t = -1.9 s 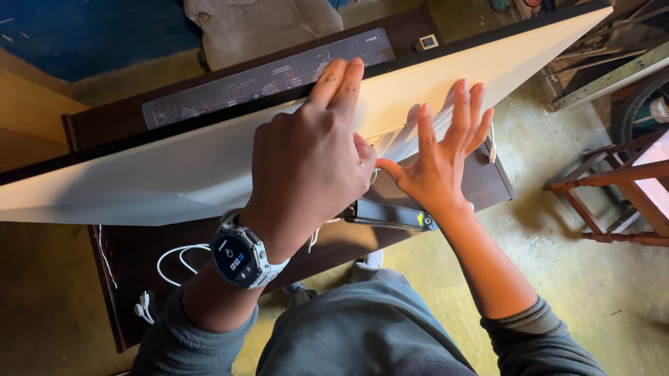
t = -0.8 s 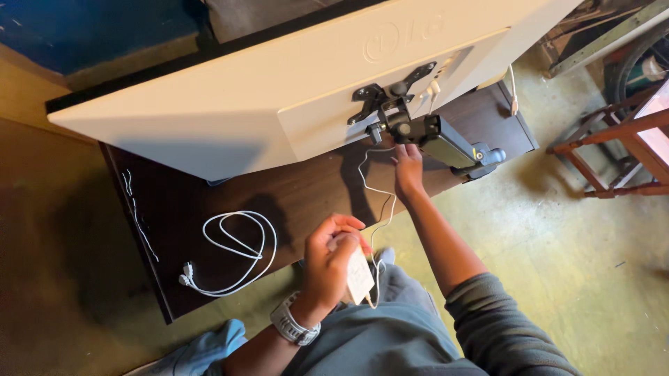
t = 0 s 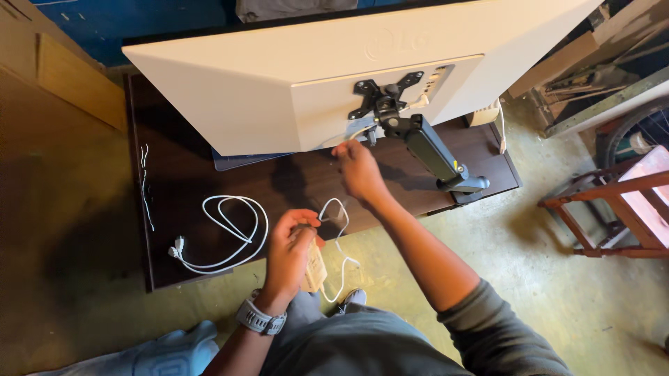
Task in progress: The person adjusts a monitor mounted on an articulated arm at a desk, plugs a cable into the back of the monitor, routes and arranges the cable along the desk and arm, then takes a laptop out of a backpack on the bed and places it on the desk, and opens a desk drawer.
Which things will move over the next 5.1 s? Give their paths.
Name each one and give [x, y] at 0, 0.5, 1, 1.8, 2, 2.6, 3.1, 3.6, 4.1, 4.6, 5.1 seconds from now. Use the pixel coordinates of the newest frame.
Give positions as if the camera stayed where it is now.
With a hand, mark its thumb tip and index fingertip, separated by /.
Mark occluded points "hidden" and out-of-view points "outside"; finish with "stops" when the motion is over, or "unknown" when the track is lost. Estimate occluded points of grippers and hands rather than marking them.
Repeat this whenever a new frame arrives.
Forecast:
white power adapter with thin cable: [315, 267] [389, 256] [410, 251] [427, 237] [405, 215] [415, 199] [431, 201] [629, 182] [596, 118] [471, 141] [408, 166]
left hand: [312, 229]/[315, 218] [397, 223]/[404, 215] [419, 220]/[425, 213] [440, 194]/[424, 173] [413, 174]/[401, 156] [419, 153]/[422, 158] [413, 162]/[417, 168] [404, 164]/[407, 172] [392, 169]/[400, 184] [405, 146]/[411, 141] [430, 187]/[417, 125]
right hand: [339, 148]/[336, 156] [457, 191]/[464, 200] [503, 131]/[503, 126] [435, 137]/[429, 139] [419, 147]/[413, 148] [442, 146]/[431, 140] [423, 232]/[445, 190] [659, 208]/[631, 168] [586, 147]/[602, 101] [462, 142]/[445, 144] [405, 148]/[398, 163]

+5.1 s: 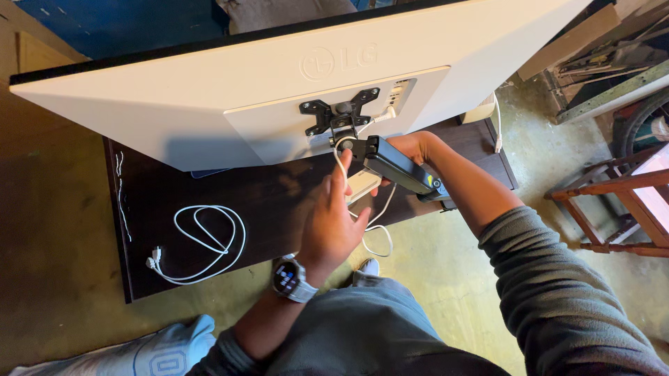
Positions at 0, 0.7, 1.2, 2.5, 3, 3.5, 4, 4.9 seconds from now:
white power adapter with thin cable: [362, 185] [376, 191] [412, 190] [495, 123] [471, 138] [453, 129] [417, 120] [572, 192]
left hand: [367, 209]/[344, 151] [374, 211]/[361, 161] [425, 197]/[395, 150] [474, 162]/[477, 164] [391, 195]/[394, 190] [404, 164]/[415, 145] [394, 160]/[406, 140] [402, 156]/[392, 164]
right hand: [372, 165]/[367, 179] [432, 186]/[420, 179] [401, 223]/[405, 171] [473, 143]/[477, 127] [449, 155]/[458, 130] [433, 150]/[441, 125] [406, 140]/[407, 119] [551, 204]/[558, 187]

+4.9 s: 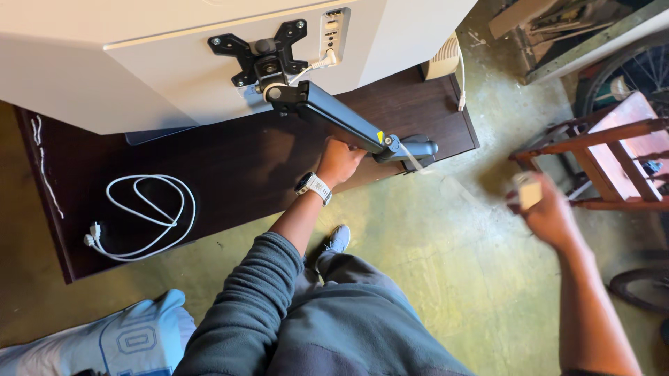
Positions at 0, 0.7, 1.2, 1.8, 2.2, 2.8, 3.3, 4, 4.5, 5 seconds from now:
white power adapter with thin cable: [528, 192] [415, 309] [407, 314] [426, 303] [414, 299] [365, 213] [374, 186] [389, 183] [438, 146] [458, 132]
left hand: [366, 148]/[357, 155] [397, 161]/[378, 148] [407, 158]/[409, 161] [381, 153]/[386, 166] [379, 168]/[374, 172] [367, 204]/[367, 188] [363, 215]/[372, 175] [393, 182]/[381, 162] [435, 143]/[434, 124] [429, 145]/[401, 100]
right hand: [509, 203]/[517, 186] [410, 321]/[413, 303] [406, 325]/[408, 300] [421, 316]/[424, 289] [422, 321]/[414, 284] [365, 199]/[357, 202] [366, 197]/[351, 185] [477, 204]/[462, 213] [437, 142]/[435, 122] [449, 133]/[452, 108]

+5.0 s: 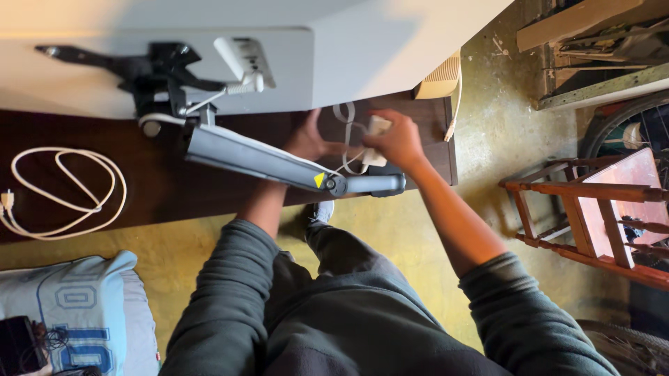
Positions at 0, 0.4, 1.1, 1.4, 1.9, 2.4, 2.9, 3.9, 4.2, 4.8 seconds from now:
white power adapter with thin cable: [375, 140] [395, 146] [355, 186] [319, 248] [319, 194] [315, 147] [309, 138] [316, 103] [304, 91] [403, 152]
left hand: [347, 150]/[323, 100] [326, 182]/[323, 172] [349, 168]/[353, 166] [328, 168]/[323, 181] [298, 145]/[293, 161] [299, 123]/[294, 121] [305, 130]/[312, 133] [311, 105]/[319, 101] [320, 116]/[329, 109] [266, 158]/[274, 159]
right hand: [365, 139]/[372, 114] [382, 153]/[392, 136] [352, 170]/[360, 166] [313, 238]/[319, 226] [333, 171]/[325, 173] [342, 125]/[334, 124] [328, 134]/[320, 133] [347, 121]/[335, 134] [357, 85]/[353, 86] [412, 160]/[424, 150]

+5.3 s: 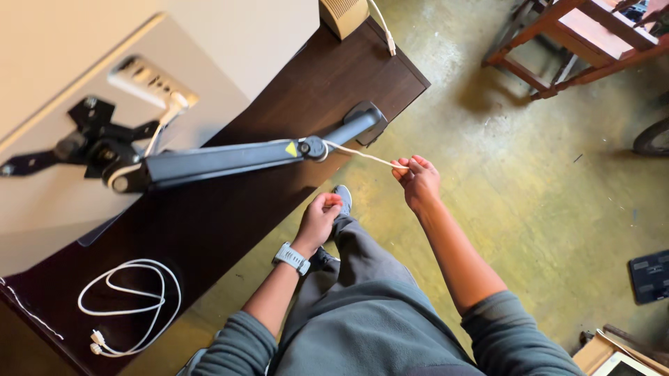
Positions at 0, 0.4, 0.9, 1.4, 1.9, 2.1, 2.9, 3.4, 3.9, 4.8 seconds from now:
white power adapter with thin cable: [402, 167] [381, 176] [384, 172] [359, 161] [359, 159] [355, 156] [329, 126] [335, 127] [327, 136] [356, 132]
left hand: [338, 206]/[339, 200] [365, 164]/[353, 153] [325, 164]/[328, 163] [293, 159]/[295, 158] [339, 173]/[344, 182] [342, 159]/[347, 159] [323, 145]/[319, 135] [339, 157]/[331, 139] [324, 172]/[322, 148] [297, 176]/[291, 171]
right hand: [412, 161]/[414, 157] [393, 171]/[404, 167] [383, 164]/[379, 164] [355, 175]/[360, 167] [369, 173]/[370, 164] [366, 175]/[366, 169] [352, 151]/[350, 152] [378, 153]/[375, 150] [328, 144]/[334, 130] [361, 136]/[368, 124]

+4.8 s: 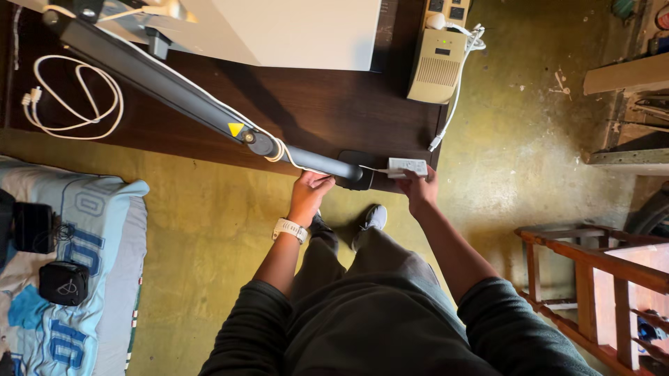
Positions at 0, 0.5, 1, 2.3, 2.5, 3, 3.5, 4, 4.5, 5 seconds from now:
white power adapter with thin cable: [407, 168] [407, 158] [390, 144] [376, 146] [376, 147] [373, 143] [373, 143] [376, 143] [375, 143] [340, 138]
white mains power cord: [460, 81] [460, 81] [460, 81] [422, 70] [422, 70] [418, 66] [415, 67] [419, 64] [416, 62] [407, 52]
left hand: [333, 180]/[330, 172] [333, 173]/[325, 160] [344, 186]/[341, 174] [379, 159]/[363, 146] [380, 158]/[363, 146] [377, 155]/[361, 145] [376, 157]/[361, 146] [379, 158]/[364, 145] [378, 158]/[363, 145] [353, 176]/[349, 144]
right hand: [408, 172]/[420, 164] [404, 165]/[425, 154] [389, 155]/[410, 139] [397, 128]/[396, 128] [392, 126]/[393, 130] [387, 125]/[387, 130] [385, 127]/[386, 134] [387, 130]/[387, 133] [386, 132]/[386, 134] [379, 121]/[393, 121]

